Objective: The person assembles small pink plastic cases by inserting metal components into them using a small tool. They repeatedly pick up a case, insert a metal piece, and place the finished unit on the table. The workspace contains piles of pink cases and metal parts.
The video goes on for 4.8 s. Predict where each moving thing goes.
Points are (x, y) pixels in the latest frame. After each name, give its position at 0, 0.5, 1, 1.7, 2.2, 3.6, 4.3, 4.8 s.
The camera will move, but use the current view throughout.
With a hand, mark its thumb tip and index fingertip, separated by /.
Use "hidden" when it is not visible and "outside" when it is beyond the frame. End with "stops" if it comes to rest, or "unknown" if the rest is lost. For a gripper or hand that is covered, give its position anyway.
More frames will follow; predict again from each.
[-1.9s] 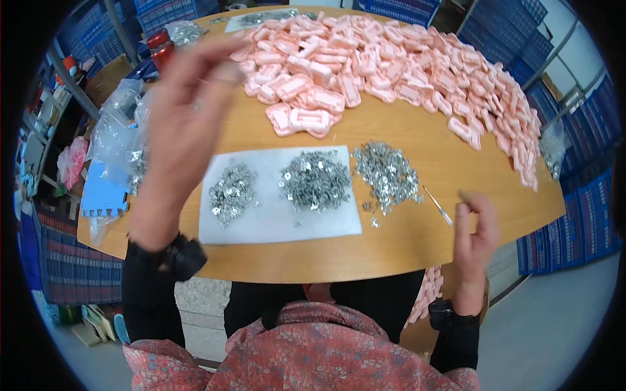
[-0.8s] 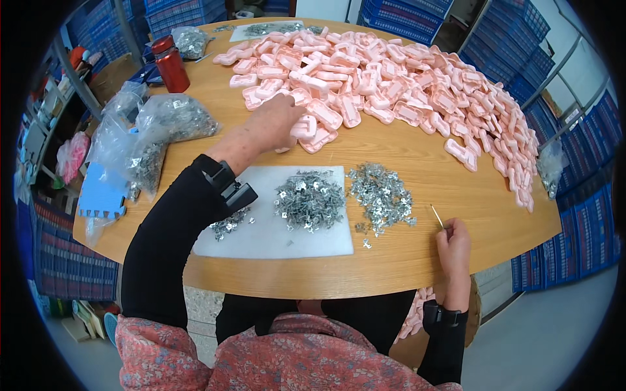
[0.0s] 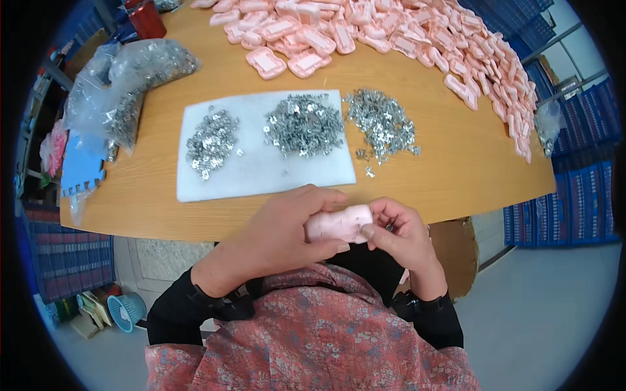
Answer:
small metal screwdriver: (389, 227) (392, 188) (388, 177) (362, 191) (362, 208) (362, 180) (383, 189) (355, 185)
pink plastic case: (338, 225) (314, 218) (308, 203) (313, 200) (309, 197) (317, 160) (321, 197) (322, 197)
small metal contact plate: (370, 172) (370, 172) (370, 172) (350, 184) (334, 194) (330, 200) (357, 182) (337, 180)
left hand: (334, 244)/(341, 203) (314, 189)/(337, 194) (304, 169)/(337, 175) (329, 189)/(340, 176) (331, 191)/(332, 169) (284, 129)/(325, 120) (319, 171)/(345, 168) (316, 168)/(343, 167)
right hand: (363, 232)/(360, 218) (383, 187)/(389, 176) (381, 177)/(384, 169) (356, 196)/(365, 188) (342, 203)/(352, 196) (334, 207)/(333, 205) (364, 190)/(368, 184) (345, 189)/(352, 182)

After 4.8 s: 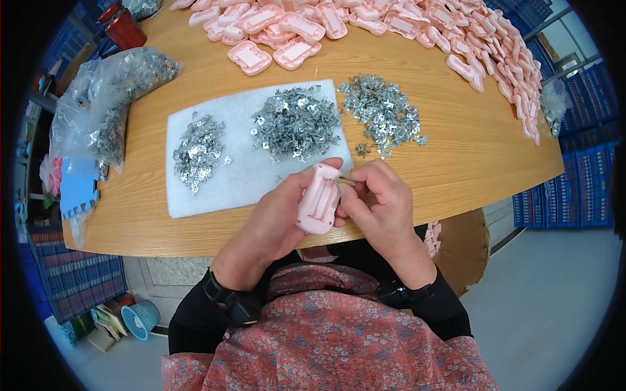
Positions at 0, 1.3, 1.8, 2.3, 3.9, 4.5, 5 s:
small metal screwdriver: (356, 183) (365, 190) (366, 186) (354, 186) (387, 185) (371, 208) (323, 244)
pink plastic case: (320, 199) (324, 201) (324, 201) (326, 202) (344, 218) (295, 195) (297, 187)
left hand: (311, 169)/(341, 164) (317, 176)/(346, 171) (317, 174)/(345, 173) (319, 172)/(345, 174) (338, 201)/(348, 176) (297, 165)/(327, 169) (306, 161)/(325, 158)
right hand: (344, 190)/(352, 182) (347, 194)/(353, 185) (351, 189)/(356, 185) (346, 191)/(356, 188) (360, 190)/(361, 188) (346, 202)/(339, 183) (320, 224)/(320, 200)

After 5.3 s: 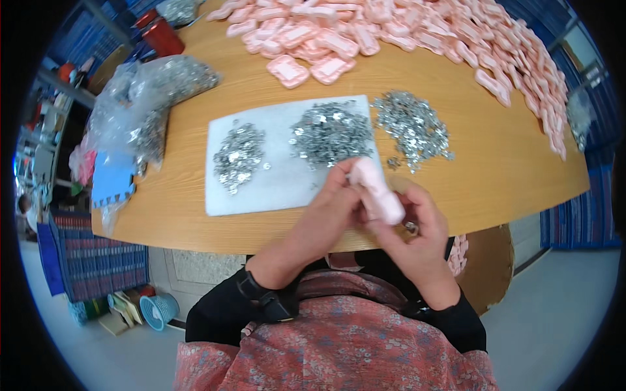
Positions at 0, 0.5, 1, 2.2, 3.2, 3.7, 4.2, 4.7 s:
small metal screwdriver: (409, 226) (397, 231) (288, 163) (326, 190) (372, 173) (363, 174) (336, 189) (348, 190)
pink plastic case: (377, 191) (348, 239) (282, 228) (289, 199) (320, 204) (326, 209) (330, 213) (333, 216)
small metal contact plate: hidden hidden hidden (312, 191) (349, 197) (344, 188) hidden hidden
left hand: (360, 186)/(365, 164) (346, 219)/(372, 217) (277, 212)/(302, 196) (304, 190)/(310, 164) (338, 196)/(339, 170) (312, 173)/(346, 177) (318, 174)/(352, 194) (321, 177)/(357, 192)
right hand: (374, 221)/(394, 192) (368, 239)/(370, 200) (291, 165)/(287, 156) (326, 196)/(322, 182) (356, 196)/(351, 196) (349, 187)/(344, 185) (340, 197)/(346, 191) (344, 202)/(348, 191)

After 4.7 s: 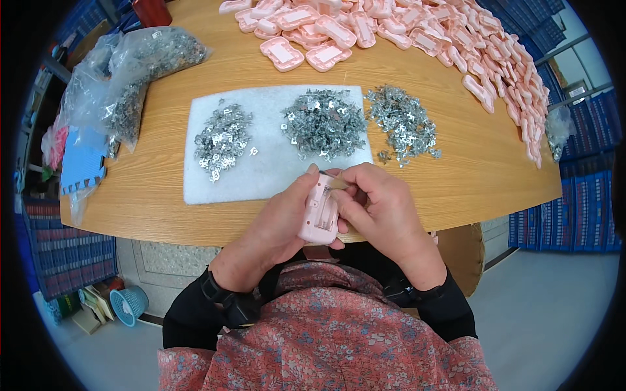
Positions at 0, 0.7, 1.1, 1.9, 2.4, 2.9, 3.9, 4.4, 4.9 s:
small metal screwdriver: (342, 182) (351, 187) (365, 177) (367, 177) (370, 176) (364, 173) (390, 175) (376, 184) (349, 175)
pink plastic case: (322, 208) (324, 212) (328, 212) (334, 221) (335, 220) (340, 225) (348, 220) (315, 204) (307, 211)
small metal contact plate: hidden (334, 192) (337, 194) (340, 203) (342, 203) hidden hidden hidden hidden
left hand: (312, 167)/(347, 184) (317, 170)/(350, 195) (318, 170)/(352, 197) (325, 176)/(354, 203) (330, 176)/(359, 207) (331, 177)/(365, 212) (341, 198)/(349, 185) (326, 183)/(351, 191) (311, 184)/(342, 189)
right hand: (338, 194)/(342, 183) (342, 198)/(346, 190) (347, 189)/(355, 185) (347, 197)/(350, 193) (350, 195)/(354, 194) (351, 191)/(349, 193) (366, 187)/(363, 186) (346, 197)/(357, 187) (380, 180)/(372, 176)

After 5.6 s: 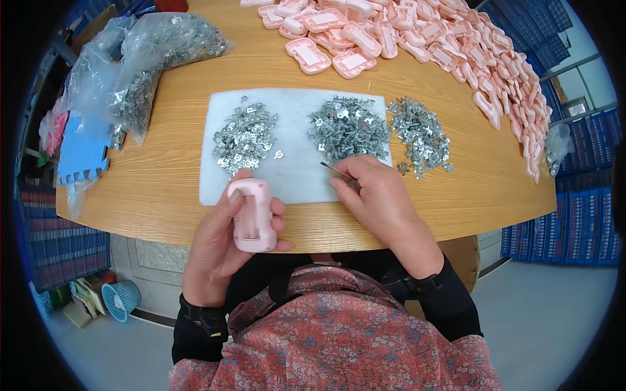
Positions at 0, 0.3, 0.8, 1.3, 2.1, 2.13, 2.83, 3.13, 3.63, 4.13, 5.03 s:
small metal screwdriver: (338, 172) (351, 174) (291, 151) (307, 182) (352, 178) (351, 180) (350, 181) (360, 170) (366, 171) (364, 181) hidden
pink plastic case: (251, 215) (282, 212) (258, 214) (267, 194) (302, 202) (302, 203) (306, 205) (326, 214) (325, 220) (310, 218) (436, 246)
small metal contact plate: (279, 154) (279, 154) (279, 154) (294, 184) (327, 169) (325, 171) (327, 176) hidden hidden hidden hidden
left hand: (230, 189)/(257, 171) (256, 179)/(300, 172) (246, 187)/(280, 175) (279, 181)/(278, 153) (291, 167)/(323, 165) (288, 165)/(323, 167) (291, 168)/(326, 170) (311, 181)/(319, 170) (326, 199)/(334, 191) (314, 192)/(342, 202) (437, 243)/(443, 198)
right hand: (340, 183)/(343, 177) (345, 185)/(349, 183) (298, 157)/(297, 148) (308, 183)/(308, 173) (333, 188)/(339, 186) (330, 189)/(337, 186) (336, 186)/(338, 174) (339, 184)/(331, 176) (347, 187)/(339, 176) (339, 201)/(338, 190) (444, 255)/(450, 234)

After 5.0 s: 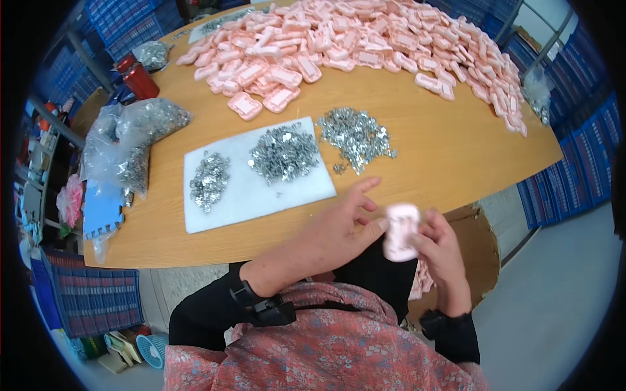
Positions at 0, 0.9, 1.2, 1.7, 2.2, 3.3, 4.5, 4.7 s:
small metal screwdriver: hidden (407, 189) (402, 166) (407, 162) (308, 191) (316, 179) (338, 194) (337, 195)
pink plastic case: (281, 99) (284, 99) (279, 102) (277, 185) (257, 237) (265, 223) (305, 219) (307, 220)
small metal spring contact: (279, 195) (279, 195) (279, 195) (279, 195) (279, 195) (293, 190) (309, 200) (309, 201)
left hand: (380, 224)/(375, 181) (283, 112)/(274, 98) (277, 114)/(266, 97) (281, 210)/(283, 174) (249, 224)/(276, 210) (240, 192)/(281, 195) (307, 218)/(316, 191) (309, 220)/(317, 193)
right hand: (411, 239)/(416, 217) (395, 185)/(397, 182) (389, 168)/(389, 163) (397, 170)/(401, 164) (307, 196)/(307, 189) (300, 192)/(303, 188) (317, 204)/(319, 198) (316, 205)/(318, 199)

